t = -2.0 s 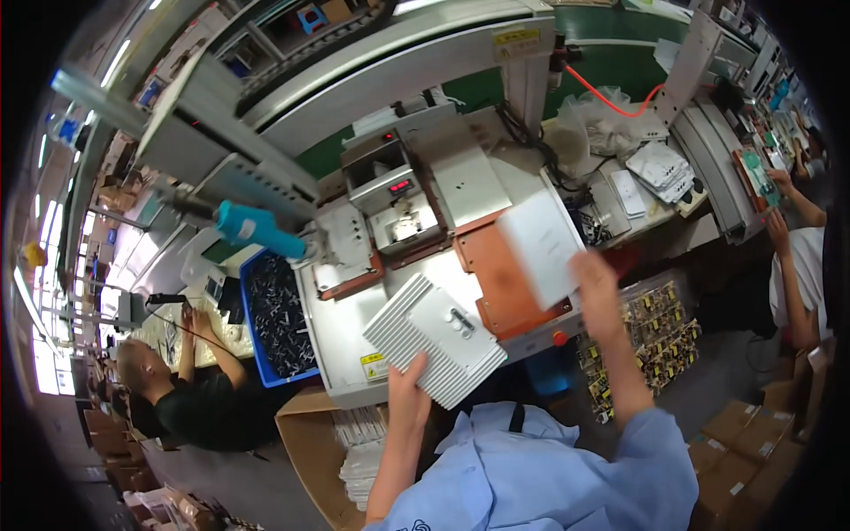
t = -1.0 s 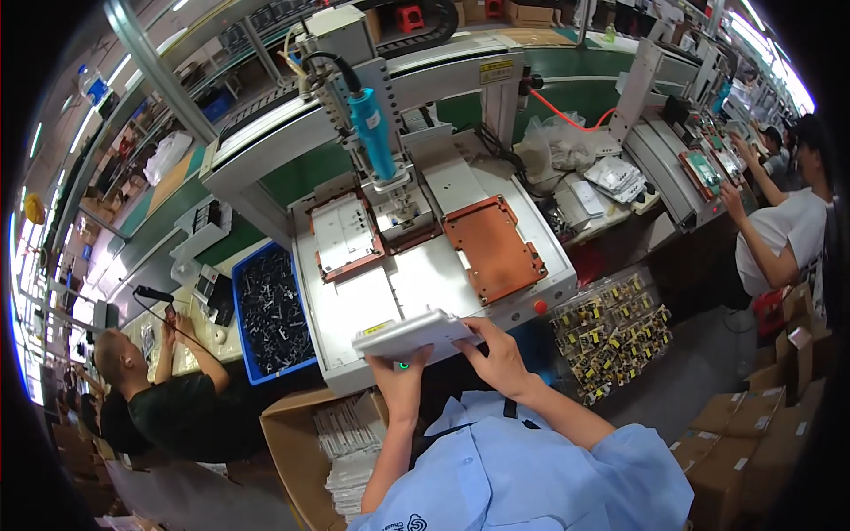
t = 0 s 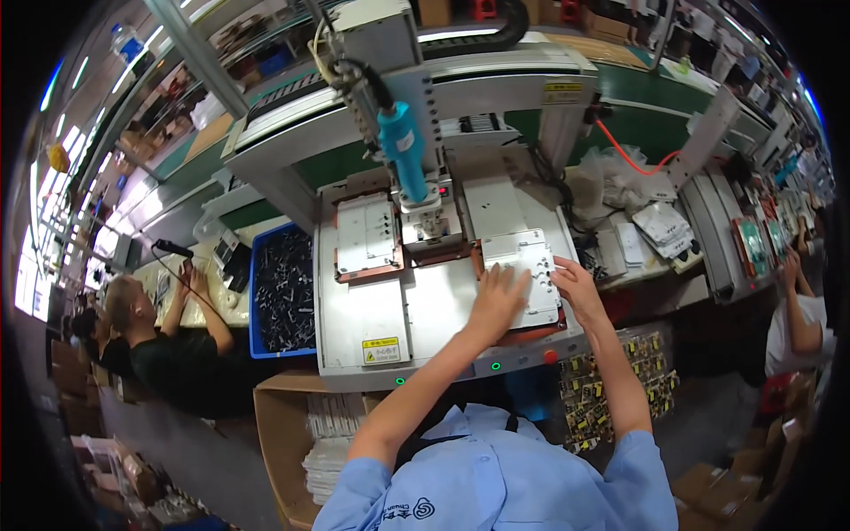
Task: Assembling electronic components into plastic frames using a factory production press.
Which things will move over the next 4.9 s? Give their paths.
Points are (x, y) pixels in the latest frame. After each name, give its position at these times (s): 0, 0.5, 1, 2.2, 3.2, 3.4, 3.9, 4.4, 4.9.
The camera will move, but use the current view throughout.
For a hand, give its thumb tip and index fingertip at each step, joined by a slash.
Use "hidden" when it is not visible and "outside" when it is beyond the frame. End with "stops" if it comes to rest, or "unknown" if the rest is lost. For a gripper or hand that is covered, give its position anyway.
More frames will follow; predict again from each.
left hand: (522, 302)/(527, 273) (523, 317)/(524, 284) (521, 316)/(520, 283) (489, 336)/(486, 330) outside (332, 437)/(338, 429) (412, 423)/(397, 388) (406, 412)/(398, 379) (413, 407)/(403, 377)
right hand: (554, 276)/(553, 261) (547, 285)/(548, 271) (544, 247)/(544, 233) (546, 318)/(550, 314) (558, 315)/(559, 307) (561, 322)/(568, 312) (494, 388)/(503, 365) stops

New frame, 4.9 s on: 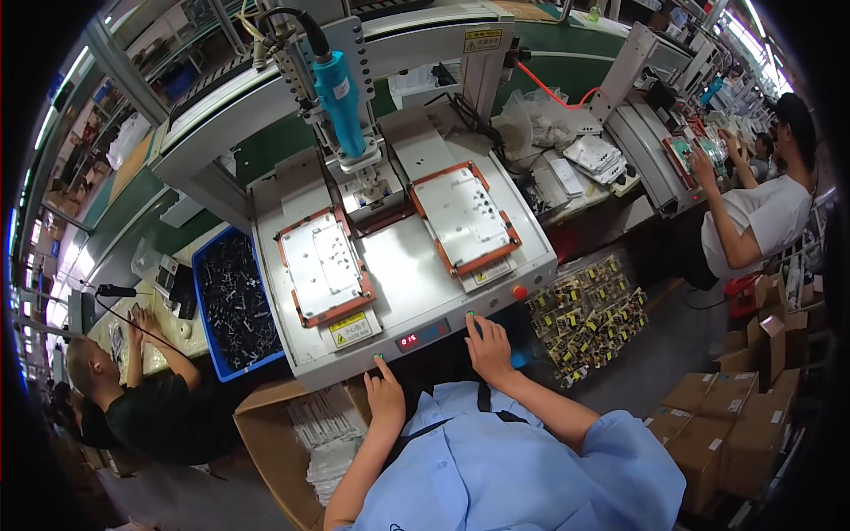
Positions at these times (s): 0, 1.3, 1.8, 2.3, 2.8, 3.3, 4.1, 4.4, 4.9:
left hand: (397, 386)/(377, 357) (301, 361)/(304, 351) (296, 379)/(292, 371) (333, 378)/(323, 368) (332, 382)/(325, 372) (347, 370)/(341, 359) (324, 390)/(318, 381) (313, 376)/(310, 367) (298, 344)/(297, 335)
right hand: (470, 339)/(470, 315) (442, 314)/(434, 304) (539, 252)/(535, 255) (518, 296)/(519, 295) (532, 275)/(533, 282) (535, 274)/(533, 280) (474, 376)/(475, 375) (434, 355)/(432, 356) (386, 293)/(386, 285)

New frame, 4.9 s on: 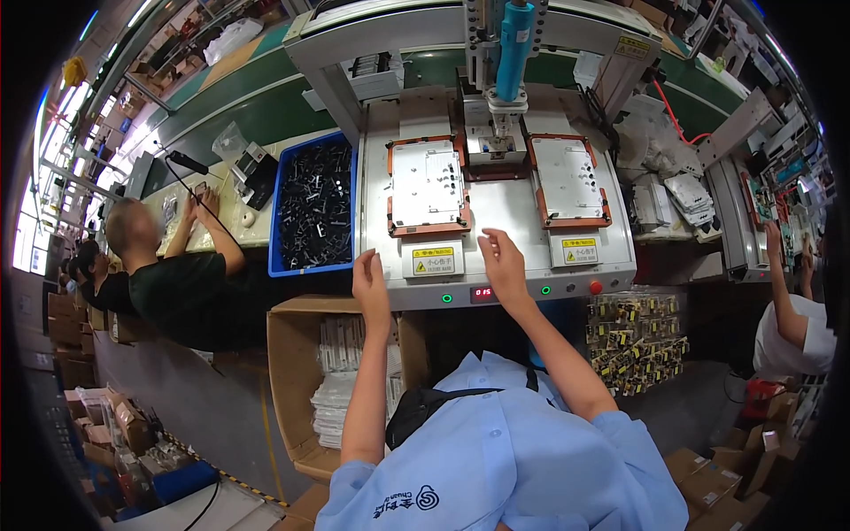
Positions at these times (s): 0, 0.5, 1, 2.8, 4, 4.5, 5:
white ribbed plastic housing: (426, 183) (426, 183) (426, 183) (395, 320) (496, 309) (527, 316) (716, 204)
left hand: (376, 256)/(377, 249) (395, 222)/(392, 229) (378, 160)/(378, 161) (348, 328)/(364, 308) (435, 270)/(440, 259) (440, 286)/(430, 261) (369, 259)/(371, 251)
right hand: (483, 239)/(484, 232) (466, 212)/(475, 217) (452, 144)/(464, 148) (442, 367)/(434, 336) (524, 333)/(513, 324) (516, 343)/(509, 334) (715, 251)/(708, 245)

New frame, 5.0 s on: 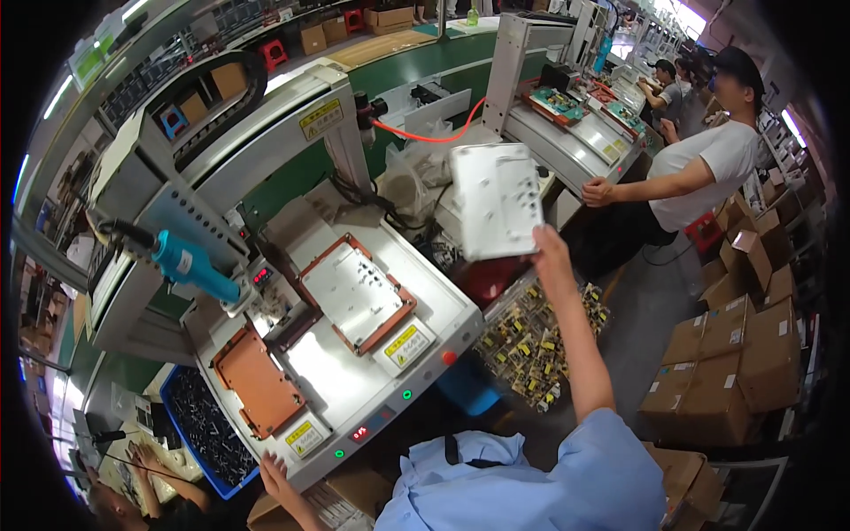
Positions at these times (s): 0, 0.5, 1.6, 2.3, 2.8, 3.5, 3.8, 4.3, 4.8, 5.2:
white ribbed plastic housing: (498, 200) (494, 175) (473, 197) stops
left hand: (266, 463)/(266, 451) outside (401, 519)/(394, 505) (394, 512)/(389, 499) (380, 510)/(381, 500) (381, 514)/(385, 505) (379, 509)/(383, 499) (374, 515)/(381, 505) (373, 509)/(381, 503) (374, 525)/(377, 508)
right hand: (539, 228)/(528, 228) (509, 183)/(507, 188) (484, 331)/(487, 319) (475, 328)/(494, 308) (476, 328)/(494, 308) (476, 355)/(475, 339) (482, 344)/(479, 331) (473, 359)/(472, 347) (472, 362)/(471, 350) (449, 352)/(454, 351)

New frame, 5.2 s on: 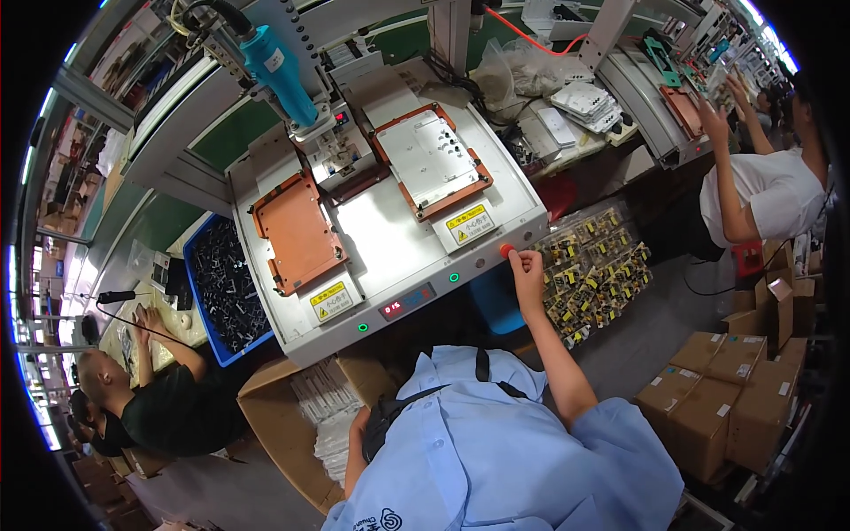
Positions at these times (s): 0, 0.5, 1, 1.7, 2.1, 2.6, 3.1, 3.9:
left hand: (368, 415)/(377, 398) (379, 394)/(387, 391) (381, 397)/(388, 388) (382, 396)/(390, 391) (385, 397)/(386, 392) (388, 390)/(392, 390) stops
right hand: (514, 253)/(517, 254) (522, 283)/(526, 290) (528, 265)/(522, 276) (499, 279)/(493, 291) (467, 304)/(469, 276) stops

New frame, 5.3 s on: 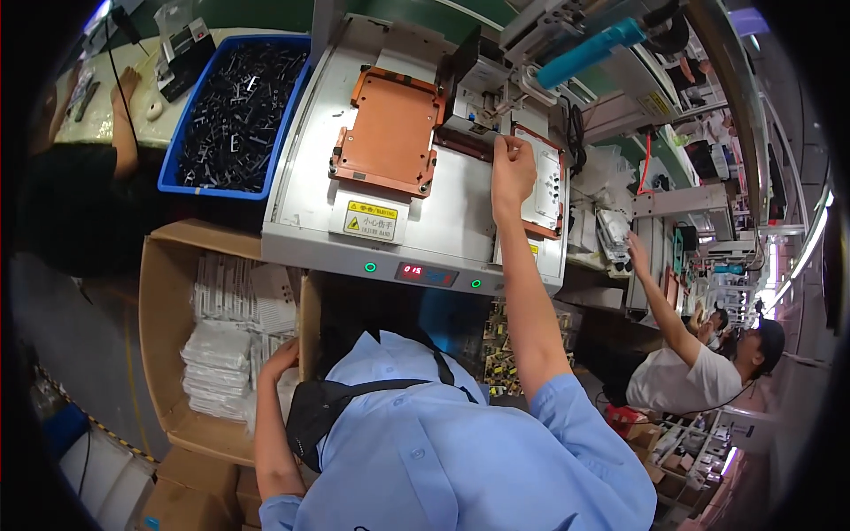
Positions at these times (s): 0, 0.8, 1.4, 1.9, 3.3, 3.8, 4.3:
right hand: (502, 139)/(505, 144) (533, 124)/(533, 127) (493, 139)/(497, 138) (478, 128)/(483, 131) (475, 123)/(483, 125) (477, 120)/(482, 126) (478, 162)/(483, 163)

